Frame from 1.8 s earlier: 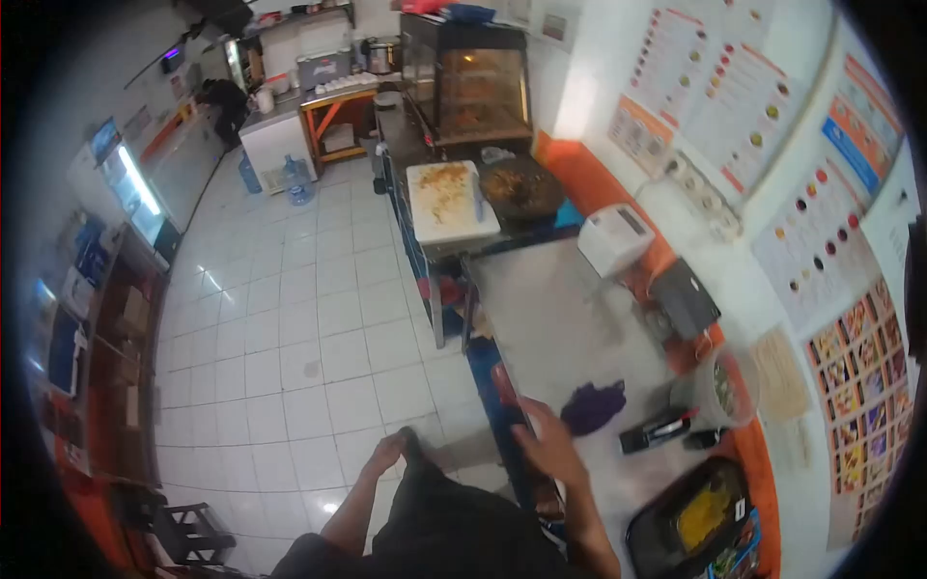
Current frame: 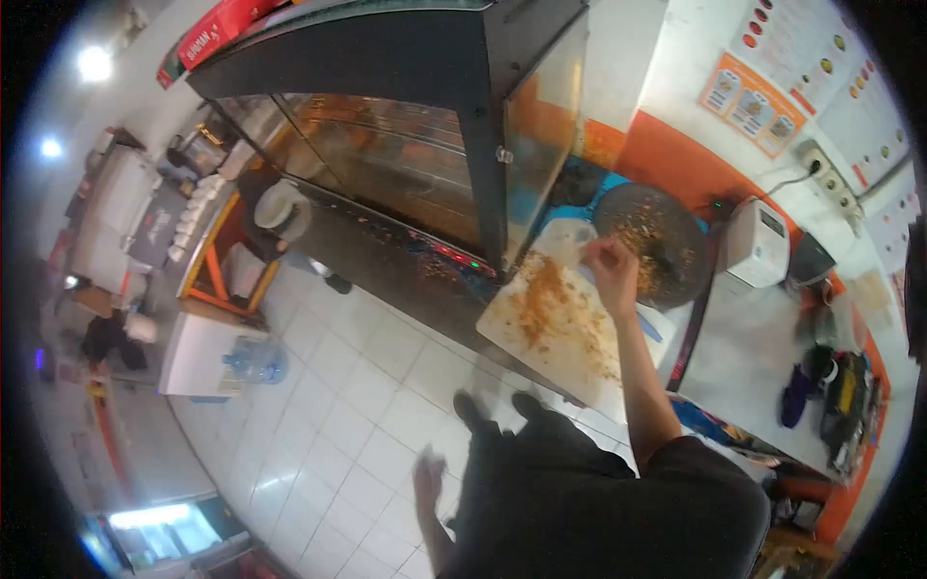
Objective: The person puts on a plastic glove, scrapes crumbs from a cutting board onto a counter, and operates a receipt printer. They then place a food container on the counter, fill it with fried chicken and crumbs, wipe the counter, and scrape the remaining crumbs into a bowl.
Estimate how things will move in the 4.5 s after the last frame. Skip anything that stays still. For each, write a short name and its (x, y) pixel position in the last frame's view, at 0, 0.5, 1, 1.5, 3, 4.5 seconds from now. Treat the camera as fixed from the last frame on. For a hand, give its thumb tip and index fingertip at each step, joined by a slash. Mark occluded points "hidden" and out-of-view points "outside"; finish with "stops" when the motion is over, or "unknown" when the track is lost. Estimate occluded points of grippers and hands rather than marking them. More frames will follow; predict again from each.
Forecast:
clear plastic glove: (574, 243) (545, 363) (538, 442) (466, 410) (501, 487) (790, 511)
left hand: (444, 463)/(437, 455) (524, 359)/(526, 348) (496, 469)/(507, 477) (439, 473)/(435, 475) (505, 447)/(495, 440) (778, 498)/(778, 497)
right hand: (587, 255)/(587, 251) (556, 401)/(554, 387) (542, 451)/(551, 434) (527, 428)/(483, 370) outside outside

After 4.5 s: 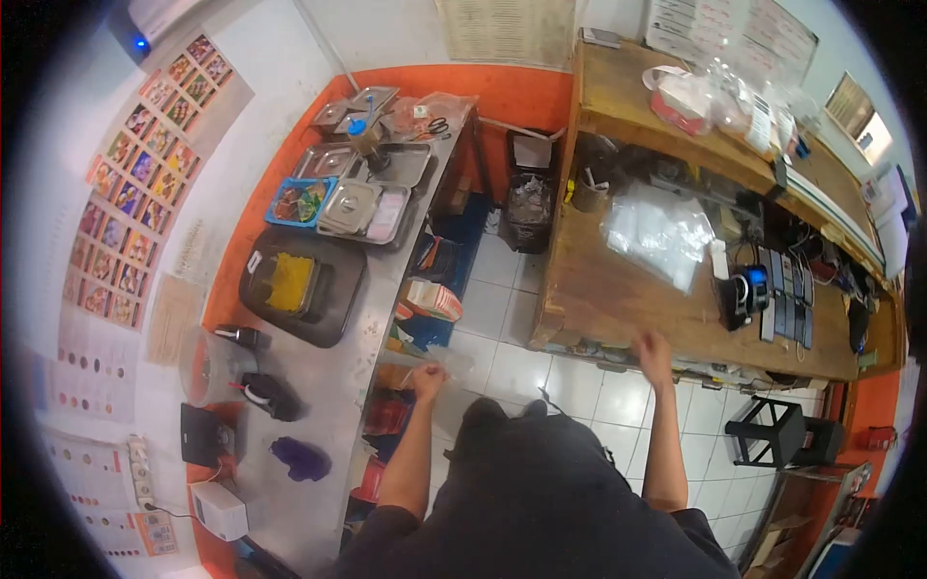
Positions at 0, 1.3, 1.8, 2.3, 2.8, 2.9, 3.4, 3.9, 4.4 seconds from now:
left hand: (445, 367)/(443, 366) (484, 296)/(480, 299) (465, 296)/(479, 291) (510, 371)/(507, 364) (561, 404)/(562, 405) (572, 434)/(572, 433) outside outside outside
right hand: (640, 342)/(641, 339) (627, 119)/(632, 122) (538, 355)/(568, 365) (395, 480)/(402, 481) (465, 552)/(479, 555) (455, 552)/(465, 556) (411, 549)/(411, 548) outside outside

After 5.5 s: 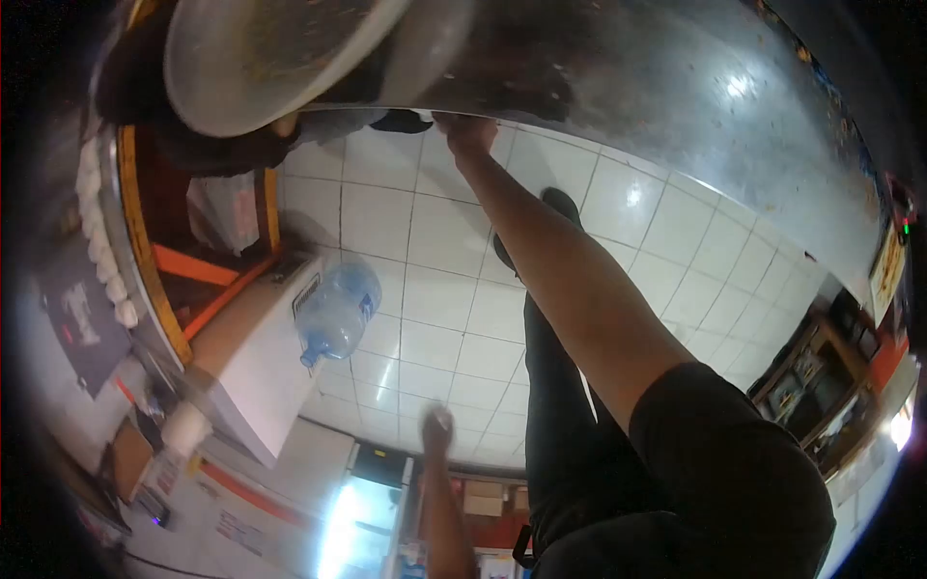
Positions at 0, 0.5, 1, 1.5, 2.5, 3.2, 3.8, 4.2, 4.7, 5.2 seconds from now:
clear plastic glove: hidden hidden (431, 132) (589, 382) (747, 512) (728, 534) (745, 531) stops
left hand: (451, 417)/(444, 414) (450, 126)/(445, 111) (442, 136)/(440, 116) (528, 310)/(565, 314) (732, 512)/(734, 505) (721, 532)/(733, 526) (747, 528)/(748, 528) stops
right hand: (438, 109)/(467, 99) (455, 127)/(461, 121) (408, 186)/(403, 171) (658, 429)/(656, 429) (734, 528)/(733, 525) (730, 542)/(735, 532) (729, 541)/(736, 535) (689, 547)/(687, 538) (696, 572)/(697, 564) (696, 560)/(693, 554)

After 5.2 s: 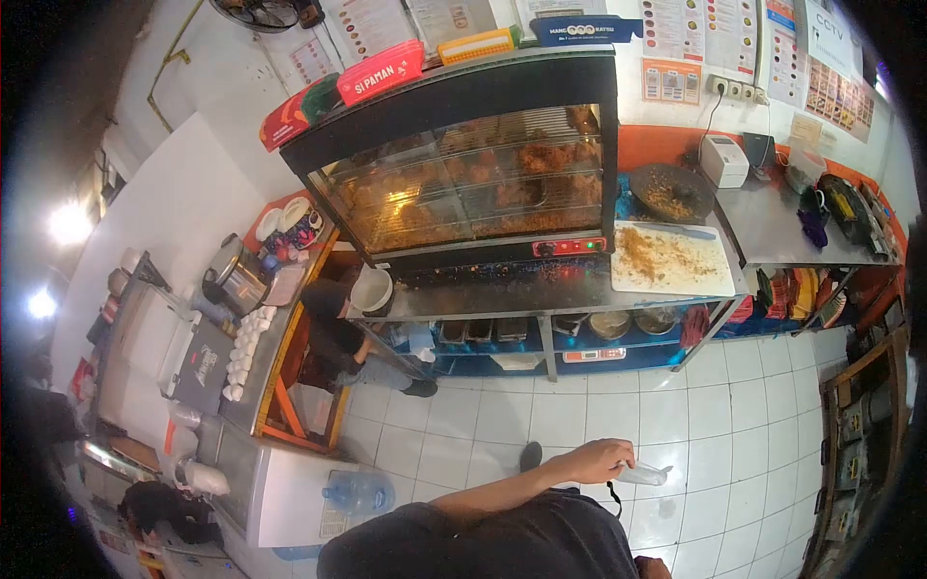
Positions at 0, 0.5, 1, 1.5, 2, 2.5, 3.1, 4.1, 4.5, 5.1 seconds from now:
clear plastic glove: (643, 473) (623, 509) (651, 539) (641, 543) (650, 530) (669, 485) (674, 434) (668, 415) (681, 437) hidden
left hand: (621, 468)/(629, 466) (610, 514)/(619, 504) (610, 534)/(624, 538) (607, 533)/(617, 536) (635, 516)/(641, 509) (655, 494)/(668, 482) (646, 493)/(664, 483) (661, 495)/(664, 487) (658, 518)/(663, 510) (636, 471)/(649, 471)
right hand: (633, 567)/(628, 567) (632, 574)/(632, 576) (627, 573)/(627, 578) (623, 578)/outside (624, 576)/outside (668, 501)/(675, 491) (635, 486)/(645, 459) (698, 423)/(672, 387) (718, 436)/(718, 370) (727, 400)/(719, 397)

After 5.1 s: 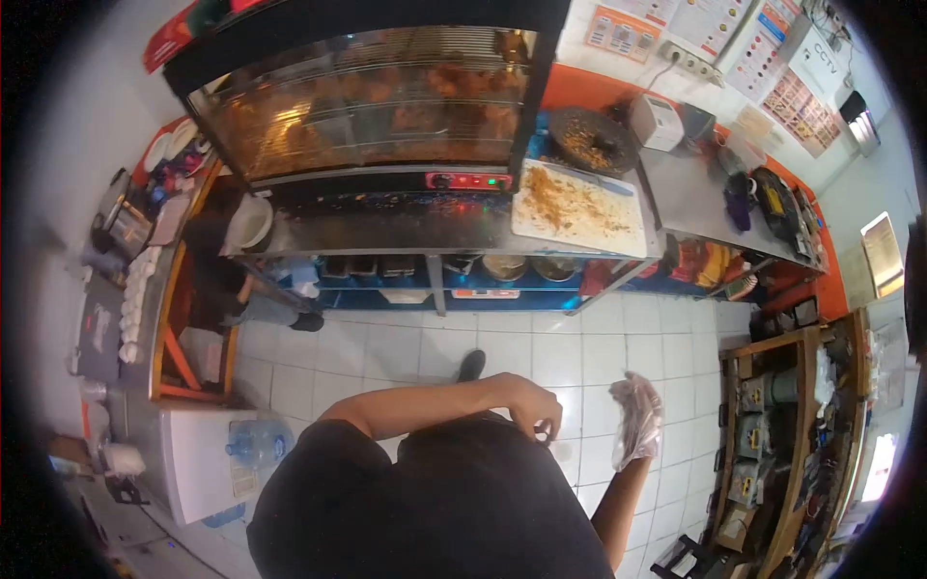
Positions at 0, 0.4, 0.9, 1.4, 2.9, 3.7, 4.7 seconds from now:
white cutting board: (578, 208) (578, 208) (578, 208) (578, 208) (590, 227) (622, 205) (649, 157)
blue-handled knife: (600, 181) (600, 181) (600, 181) (590, 180) (649, 216) (603, 211) (646, 196)
left hand: (534, 444)/(548, 443) (557, 357)/(562, 359) (546, 246)/(542, 240) (522, 230)/(511, 223) (542, 251)/(541, 261) (629, 224)/(626, 232) (653, 142)/(641, 153)
right hand: (636, 380)/(628, 373) (602, 357)/(597, 355) (619, 228)/(618, 224) (622, 196)/(618, 187) (657, 242)/(655, 229) (628, 220)/(615, 217) (669, 211)/(660, 211)

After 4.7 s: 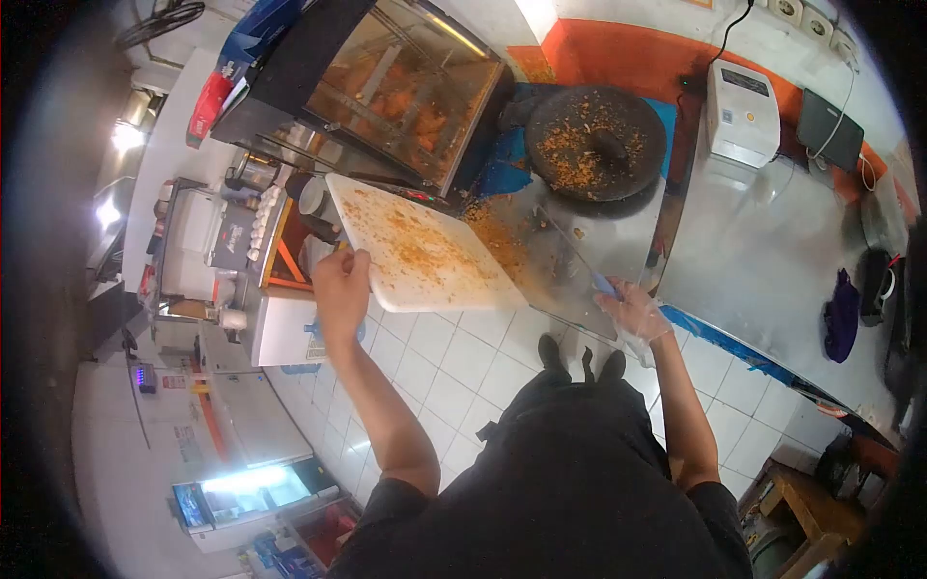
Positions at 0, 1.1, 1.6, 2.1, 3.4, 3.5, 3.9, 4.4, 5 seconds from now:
white cutting board: (420, 249) (427, 244) (428, 247) (421, 249) (425, 240) (427, 241) (434, 234) (440, 228) (436, 226)
blue-handled knife: (582, 261) (468, 287) (425, 295) (399, 260) (410, 250) (438, 244) (458, 257) (517, 244) hidden
left hand: (361, 252)/(363, 259) (377, 257)/(374, 246) (378, 264)/(380, 251) (379, 273)/(380, 253) (374, 270)/(373, 250) (375, 265)/(377, 248) (376, 245)/(385, 239) (395, 232)/(400, 227) (394, 237)/(396, 227)
right hand: (602, 297)/(604, 288) (509, 342)/(514, 320) (476, 335)/(476, 315) (462, 293)/(455, 277) (469, 282)/(459, 261) (484, 279)/(481, 271) (508, 291)/(509, 292) (533, 267)/(530, 264) (521, 257)/(520, 252)

